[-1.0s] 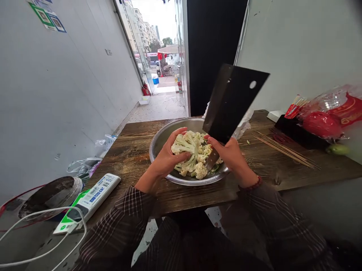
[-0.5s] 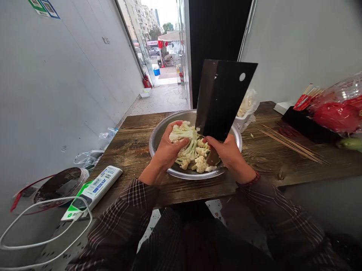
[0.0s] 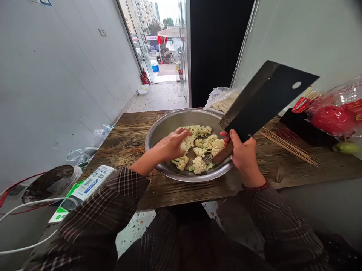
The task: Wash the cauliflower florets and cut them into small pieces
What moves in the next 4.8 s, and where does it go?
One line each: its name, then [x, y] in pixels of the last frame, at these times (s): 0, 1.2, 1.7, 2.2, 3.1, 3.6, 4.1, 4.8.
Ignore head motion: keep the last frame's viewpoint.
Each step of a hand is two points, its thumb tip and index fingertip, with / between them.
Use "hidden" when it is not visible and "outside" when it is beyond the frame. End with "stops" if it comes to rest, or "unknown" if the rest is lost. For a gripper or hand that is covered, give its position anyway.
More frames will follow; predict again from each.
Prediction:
black cleaver with wooden handle: [261, 104] [257, 104] [188, 153] [190, 140] [295, 117] [318, 134] [328, 121] [189, 148]
large cauliflower chunk: [187, 142] [191, 135] hidden hidden hidden hidden hidden hidden
cauliflower floret: hidden hidden hidden hidden hidden [215, 141] [212, 135] [191, 126]
left hand: [183, 152]/[194, 137] [193, 129]/[193, 130] [183, 135]/[186, 134] [188, 140]/[190, 138] [210, 144]/[214, 143] [219, 152]/[219, 147] [214, 134]/[212, 131] [187, 133]/[189, 134]
right hand: [231, 129]/[227, 135] [223, 136]/[218, 140] [217, 153]/[199, 139] [212, 147]/[199, 136] [247, 129]/[239, 136] [270, 131]/[261, 138] [254, 132]/[244, 137] [215, 148]/[197, 131]

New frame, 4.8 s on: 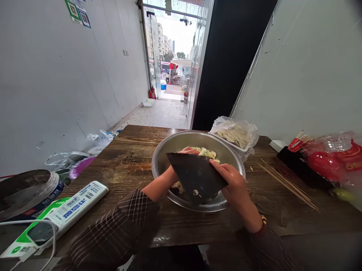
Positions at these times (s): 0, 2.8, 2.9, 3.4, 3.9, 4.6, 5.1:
black cleaver with wooden handle: [199, 177] [270, 144] [278, 140] [277, 144] [276, 125] [236, 141] [209, 160]
cauliflower floret: hidden hidden hidden hidden [211, 150] [206, 138] [207, 136]
right hand: [225, 180]/[211, 161] [239, 151]/[236, 157] [241, 152]/[237, 158] [239, 154]/[234, 160] [247, 136]/[241, 145] [243, 148]/[234, 147] [243, 160]/[220, 147]

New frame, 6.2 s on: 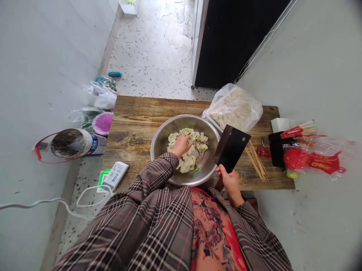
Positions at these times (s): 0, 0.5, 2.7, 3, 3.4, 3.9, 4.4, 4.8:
black cleaver with wooden handle: [230, 150] [227, 150] [189, 171] [200, 152] [218, 144] [229, 148] [229, 150] [216, 150]
cauliflower floret: [188, 138] [193, 136] [188, 152] [189, 159] [185, 152] hidden hidden hidden
cauliflower floret: hidden hidden hidden hidden hidden hidden [199, 147] [191, 148]
left hand: [192, 144]/[192, 141] [189, 136]/[189, 138] [190, 155]/[191, 151] [196, 164]/[194, 154] [185, 160]/[186, 147] [204, 152]/[208, 146] [201, 148]/[200, 145] [192, 148]/[191, 143]
right hand: [220, 165]/[216, 171] [217, 166]/[214, 172] [211, 171]/[200, 158] [214, 166]/[208, 159] [216, 160]/[215, 164] [222, 163]/[219, 168] [223, 165]/[220, 170] [215, 166]/[213, 170]

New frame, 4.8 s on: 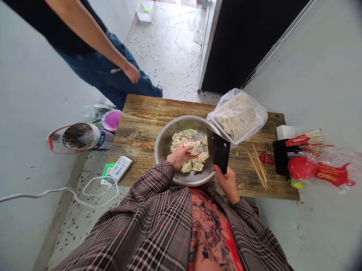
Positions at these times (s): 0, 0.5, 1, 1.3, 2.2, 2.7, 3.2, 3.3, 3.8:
black cleaver with wooden handle: [218, 151] [196, 160] [200, 159] [219, 146] [226, 141] [239, 142] [228, 141] [220, 145] [213, 147]
cauliflower floret: [193, 147] [193, 149] [192, 152] [192, 154] [204, 155] [213, 156] [196, 146] [194, 145] [193, 144]
right hand: [216, 167]/[214, 170] [212, 170]/[205, 159] [213, 169]/[209, 160] [217, 162]/[215, 167] [211, 155]/[214, 160] [219, 157]/[219, 160] [219, 162]/[216, 166] [219, 165]/[217, 171] [214, 169]/[214, 181]

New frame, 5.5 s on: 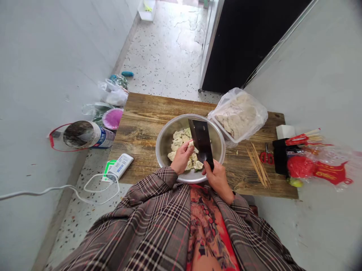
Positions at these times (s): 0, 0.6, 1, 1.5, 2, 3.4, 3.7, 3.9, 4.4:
black cleaver with wooden handle: [201, 142] [195, 147] [196, 148] [200, 147] [203, 144] [216, 131] [221, 134] [223, 135] [243, 134]
cauliflower floret: hidden [188, 153] [192, 151] [195, 148] hidden [198, 145] [201, 149] [201, 150] [196, 146]
right hand: [205, 162]/[203, 169] [201, 166]/[199, 171] [204, 166]/[201, 162] [206, 164]/[204, 162] [208, 161]/[206, 160] [214, 146]/[211, 146] [216, 148]/[214, 148] [217, 149]/[216, 149] [233, 147]/[231, 148]

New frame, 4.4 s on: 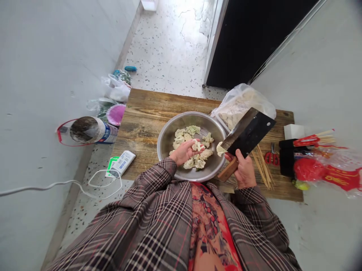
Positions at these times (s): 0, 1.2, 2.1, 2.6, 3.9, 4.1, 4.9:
black cleaver with wooden handle: [248, 135] [227, 142] [234, 145] [229, 140] [187, 152] [207, 145] hidden
cauliflower floret: hidden hidden [191, 129] [195, 128] [191, 144] [190, 148] [197, 148]
left hand: [196, 142]/[199, 141] [206, 154]/[208, 141] [193, 132]/[196, 128] [194, 126]/[195, 125] [189, 154]/[196, 146] [194, 149]/[196, 145] [198, 150]/[198, 151]
right hand: [236, 149]/[234, 149] [222, 155]/[219, 155] [227, 159]/[225, 160] [222, 155]/[221, 156] [210, 163]/[200, 153] [214, 156]/[211, 154] unknown

